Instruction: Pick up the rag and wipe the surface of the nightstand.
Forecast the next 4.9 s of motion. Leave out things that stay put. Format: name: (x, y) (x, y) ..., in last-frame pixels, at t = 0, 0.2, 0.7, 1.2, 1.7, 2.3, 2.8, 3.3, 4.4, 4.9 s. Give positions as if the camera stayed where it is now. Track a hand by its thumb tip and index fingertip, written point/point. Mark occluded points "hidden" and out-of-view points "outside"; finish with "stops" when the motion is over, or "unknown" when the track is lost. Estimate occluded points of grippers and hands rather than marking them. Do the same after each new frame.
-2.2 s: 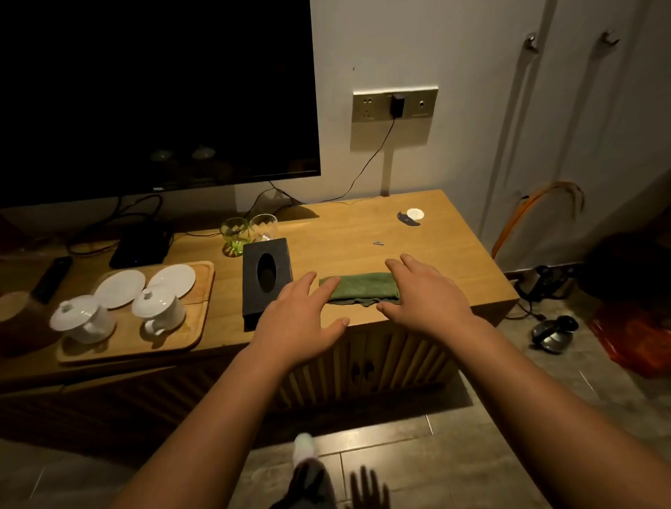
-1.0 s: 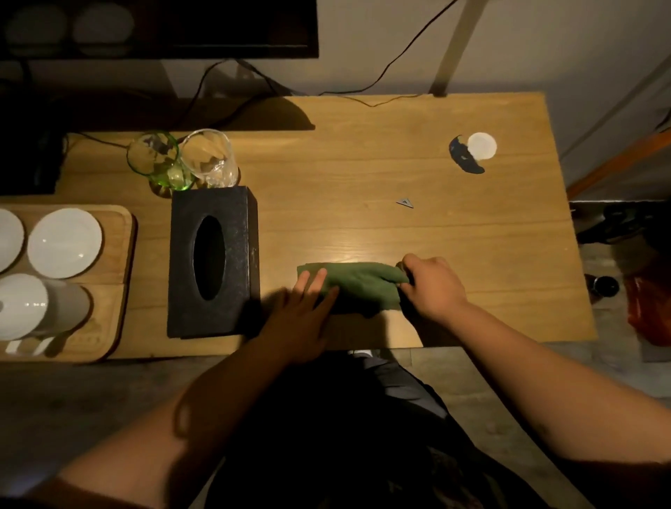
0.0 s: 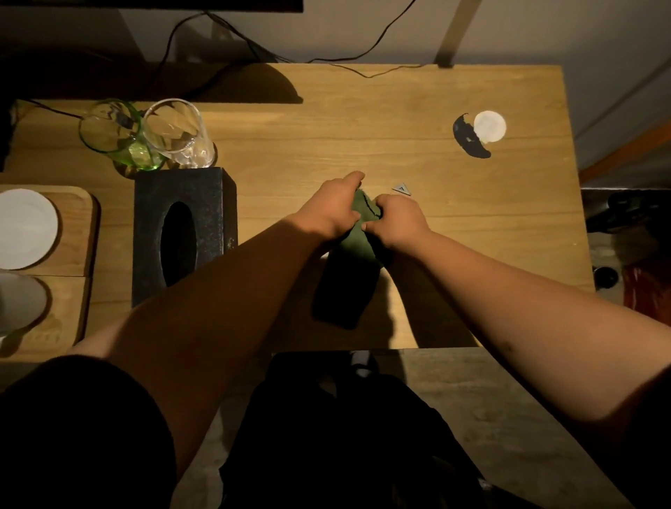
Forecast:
green rag: (352, 262) (350, 265) (349, 285) (342, 284) (365, 287) outside hidden hidden hidden hidden
left hand: (355, 215)/(359, 176) (344, 227)/(349, 212) (332, 291)/(337, 274) (334, 289)/(325, 266) (354, 285)/(359, 244) outside unknown
right hand: (363, 225)/(376, 217) (368, 234)/(372, 225) (354, 296)/(354, 279) (351, 286)/(363, 276) (364, 285)/(390, 263) outside unknown

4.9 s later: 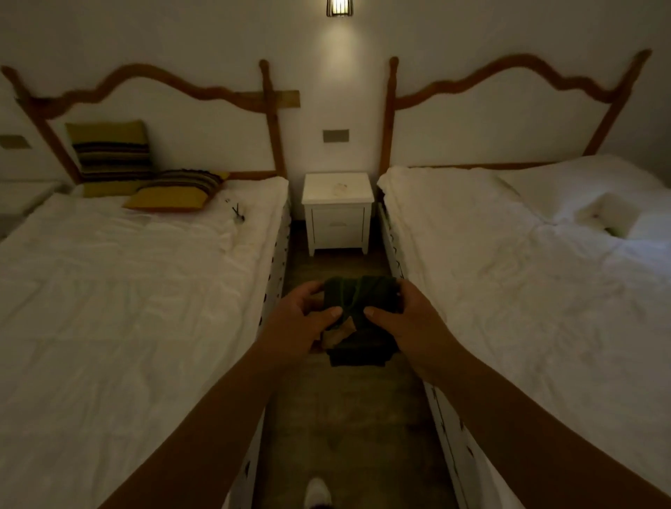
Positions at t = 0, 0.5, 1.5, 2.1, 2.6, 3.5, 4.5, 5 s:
green rag: (360, 319) (339, 209) (336, 136) (326, 150) (324, 174) (348, 185) (329, 191) (340, 185)
left hand: (338, 308)/(335, 280) (326, 202)/(323, 186) (328, 134)/(326, 128) (320, 151)/(319, 147) (321, 177)/(319, 175) (317, 192)/(314, 189) stops
right hand: (362, 307)/(376, 282) (342, 204)/(351, 188) (338, 134)/(342, 126) (327, 151)/(333, 143) (319, 179)/(322, 171) (346, 186)/(348, 181) (331, 195)/(328, 192) (338, 185)/(339, 184)

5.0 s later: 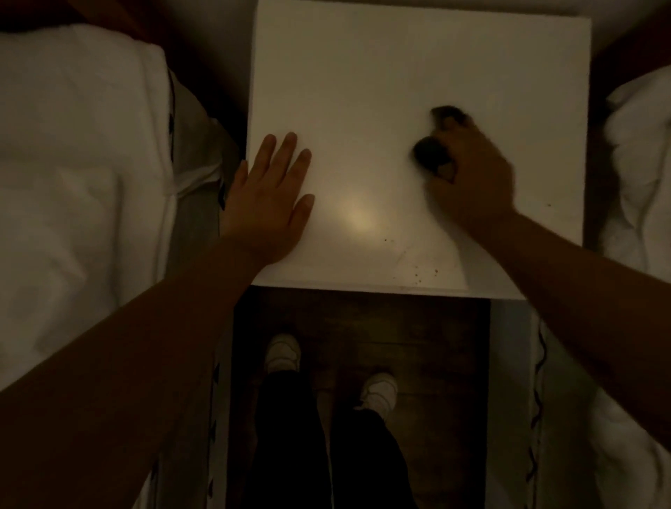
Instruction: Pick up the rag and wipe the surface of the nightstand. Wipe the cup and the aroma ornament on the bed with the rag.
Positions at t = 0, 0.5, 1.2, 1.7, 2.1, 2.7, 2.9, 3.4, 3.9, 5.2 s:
green rag: (436, 147) (530, 213) (546, 217) (299, 243) (550, 205) (240, 274) (234, 311) (76, 459) outside outside
left hand: (307, 193)/(302, 151) (301, 194)/(305, 160) (297, 241)/(289, 201) (284, 241)/(280, 204) (300, 249)/(283, 204) (232, 301)/(248, 279) (246, 331)/(243, 299) (80, 445)/(65, 416) outside outside
right hand: (426, 158)/(429, 134) (509, 235)/(535, 190) (534, 227)/(551, 194) (302, 277)/(300, 236) (534, 218)/(565, 186) (253, 309)/(244, 267) (237, 357)/(235, 292) (39, 495)/(62, 408) outside outside

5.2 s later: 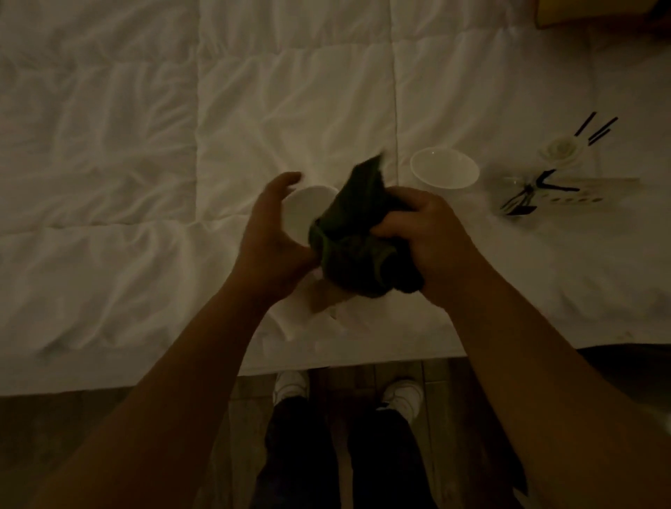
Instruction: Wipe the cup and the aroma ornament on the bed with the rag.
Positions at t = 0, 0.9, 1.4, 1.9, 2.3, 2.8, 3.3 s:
green rag: (362, 236) (418, 218) (404, 181) (410, 232) (484, 230) (479, 187) (451, 274)
white cup: (309, 215) (344, 199) (344, 235) (335, 187) (337, 169) (330, 166) (330, 166)
white cup: (443, 173) (443, 173) (443, 173) (443, 173) (443, 173) (427, 172) (421, 265)
left hand: (344, 239)/(302, 172) (349, 206)/(338, 199) (338, 236)/(341, 210) (338, 195)/(322, 193) (355, 197)/(333, 122) (463, 174)/(431, 131) (413, 273)/(470, 195)
right hand: (370, 221)/(355, 201) (398, 219)/(407, 190) (400, 164)/(382, 146) (400, 221)/(398, 201) (474, 230)/(498, 199) (473, 203)/(495, 168) (438, 250)/(441, 260)

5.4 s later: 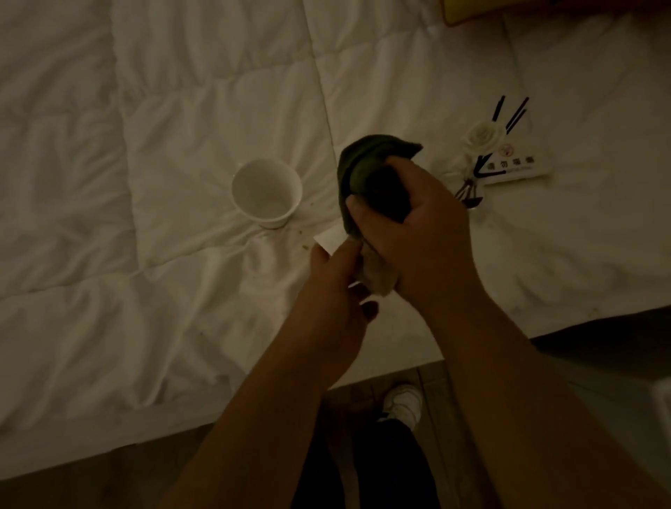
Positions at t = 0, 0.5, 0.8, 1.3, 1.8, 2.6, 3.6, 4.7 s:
green rag: (373, 184) (384, 238) (423, 241) (468, 277) (614, 214) (552, 157) (531, 131) (656, 205)
white cup: (338, 244) (324, 264) (343, 250) (350, 154) (348, 169) stops
reed diffuser with white flower: (471, 189) (471, 189) (471, 189) (471, 189) (471, 189) (533, 158) (479, 156) (474, 174)
left hand: (361, 239)/(373, 238) (325, 289)/(321, 234) (349, 259)/(341, 233) (391, 162)/(315, 107) (490, 204)/(443, 163) (526, 162)/(535, 133) (490, 143)/(491, 135) (508, 227)/(526, 190)
right hand: (349, 191)/(358, 160) (409, 222)/(364, 199) (416, 234)/(411, 198) (455, 274)/(457, 243) (624, 199)/(599, 176) (553, 116)/(497, 121) (532, 115)/(515, 106) outside/(640, 163)

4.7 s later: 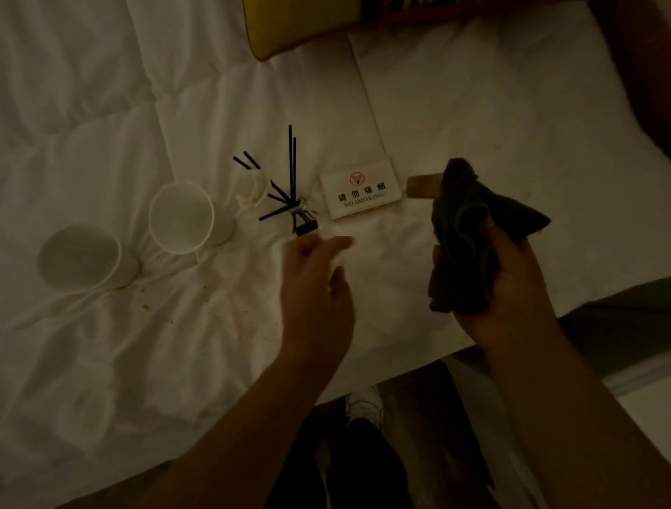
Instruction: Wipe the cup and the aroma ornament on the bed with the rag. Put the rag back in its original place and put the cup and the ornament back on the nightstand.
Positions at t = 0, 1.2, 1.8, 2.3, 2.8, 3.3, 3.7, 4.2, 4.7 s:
green rag: (472, 239) (437, 207) (438, 221) (415, 322) (503, 302) hidden hidden hidden hidden
small no-smoking sign: (360, 188) (392, 198) (387, 211) (362, 180) (407, 197) hidden hidden hidden hidden
left hand: (342, 269)/(344, 233) (378, 194)/(418, 189) (424, 209)/(435, 199) (394, 179)/(373, 166) (429, 197)/(410, 183) unknown
right hand: (477, 215)/(459, 193) (412, 195)/(436, 165) (427, 197)/(432, 166) (417, 286)/(428, 256) (506, 272)/(529, 229) unknown

